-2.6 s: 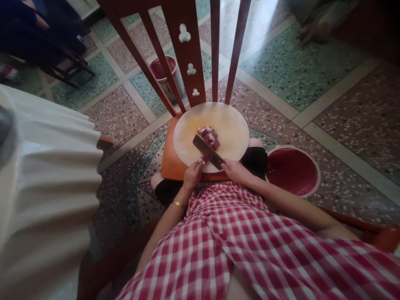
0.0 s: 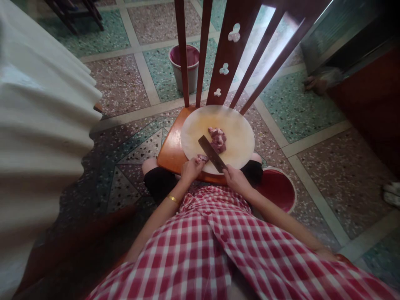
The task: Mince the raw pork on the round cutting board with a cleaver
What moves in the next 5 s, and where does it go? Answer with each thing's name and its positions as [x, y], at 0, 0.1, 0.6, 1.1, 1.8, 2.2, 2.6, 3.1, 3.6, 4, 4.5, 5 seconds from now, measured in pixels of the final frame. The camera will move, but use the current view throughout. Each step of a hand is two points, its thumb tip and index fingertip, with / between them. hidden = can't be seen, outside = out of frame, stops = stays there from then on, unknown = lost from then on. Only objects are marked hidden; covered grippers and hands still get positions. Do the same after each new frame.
steel cleaver: [212, 154] [210, 157] [208, 163] [211, 158] [215, 156] [215, 158] [212, 162] [199, 147] [208, 139] [206, 157] [198, 136] [205, 160]
left hand: [203, 162]/[198, 163] [204, 162]/[198, 163] [202, 162]/[202, 162] [200, 164]/[195, 162] [207, 156]/[204, 154] [206, 157]/[203, 157] [203, 159]/[202, 161] [202, 161]/[202, 161] [202, 158]/[201, 159] [202, 161]/[202, 161] [200, 162]/[200, 163] [199, 163]/[199, 165]
right hand: [224, 170]/[223, 172] [223, 174]/[223, 175] [223, 179]/[223, 180] [223, 174]/[225, 176] [225, 173]/[225, 176] [226, 175]/[225, 177] [223, 179]/[223, 181] [209, 165]/[209, 165] [219, 158]/[218, 156] [217, 173]/[216, 173] [207, 148]/[207, 149] [219, 176]/[219, 176]

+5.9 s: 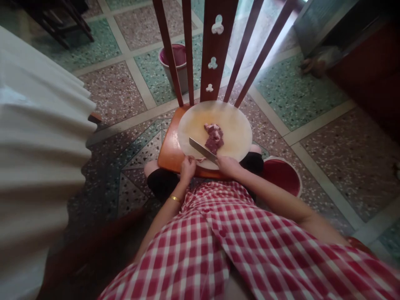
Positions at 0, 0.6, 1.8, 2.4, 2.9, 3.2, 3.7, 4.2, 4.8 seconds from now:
steel cleaver: [203, 150] [210, 153] hidden [245, 135] [222, 140] [217, 143] [212, 144] [201, 141] [199, 138]
lean pork chunk: hidden hidden hidden [220, 158] [215, 152] [202, 148] stops
left hand: [193, 160]/[193, 157] [200, 158]/[199, 157] [326, 159]/[326, 154] [208, 144]/[209, 143] [211, 157]/[214, 150] [198, 152]/[205, 146] [204, 151]/[206, 147] [205, 150]/[207, 148] [206, 149]/[207, 146]

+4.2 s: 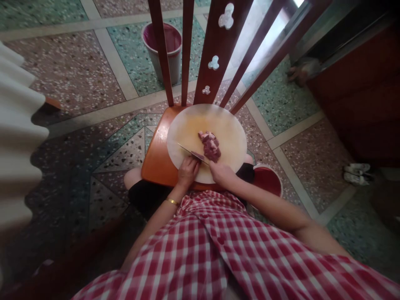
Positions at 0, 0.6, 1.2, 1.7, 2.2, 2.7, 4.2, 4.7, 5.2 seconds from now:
steel cleaver: [194, 154] [192, 150] [228, 142] [215, 161] [227, 162] [201, 155] [201, 164] [185, 153] [203, 162]
lean pork chunk: hidden hidden [205, 137] [195, 140] [204, 155] [193, 158] [194, 164] [193, 163] [196, 163]
left hand: [199, 164]/[200, 161] [199, 162]/[201, 159] [204, 140]/[203, 137] [197, 143]/[195, 145] [202, 157]/[199, 160] [190, 164]/[187, 159] [198, 167]/[201, 163] stops
right hand: [213, 169]/[210, 167] [211, 164]/[209, 161] [236, 162]/[231, 163] [227, 176]/[225, 178] [238, 180]/[233, 178] [216, 172]/[214, 171] [220, 181]/[217, 179] [205, 169]/[201, 166] [222, 177]/[216, 170]

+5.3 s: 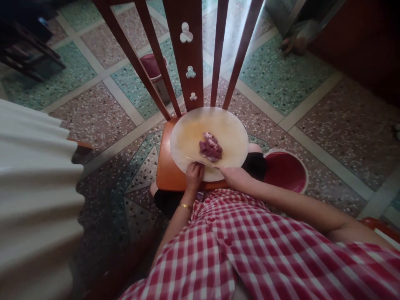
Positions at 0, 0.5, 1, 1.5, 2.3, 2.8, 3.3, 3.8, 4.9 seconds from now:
steel cleaver: [202, 163] [188, 159] [199, 163] [202, 160] [201, 160] [185, 161] [197, 165] stops
right hand: [224, 174]/[218, 168] [212, 169]/[207, 165] [220, 175]/[216, 171] [220, 171]/[217, 168] [219, 171]/[215, 169] [206, 170]/[203, 167] [218, 174]/[214, 172] [216, 172]/[212, 169] [216, 173]/[215, 171]

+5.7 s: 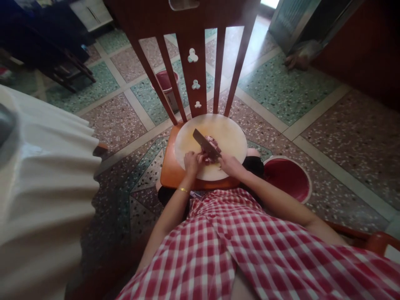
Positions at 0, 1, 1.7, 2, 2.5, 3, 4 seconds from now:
steel cleaver: [207, 144] [207, 155] [206, 158] [203, 161] [195, 159] [200, 161] [197, 161]
lean pork chunk: [204, 157] [200, 165] stops
left hand: [202, 156]/[200, 155] [196, 159]/[199, 161] [207, 168]/[206, 163] [206, 169]/[207, 166] stops
right hand: [218, 159]/[217, 158] [219, 167]/[219, 167] [219, 169]/[218, 168] [221, 174]/[219, 172] [213, 170]/[210, 168] stops

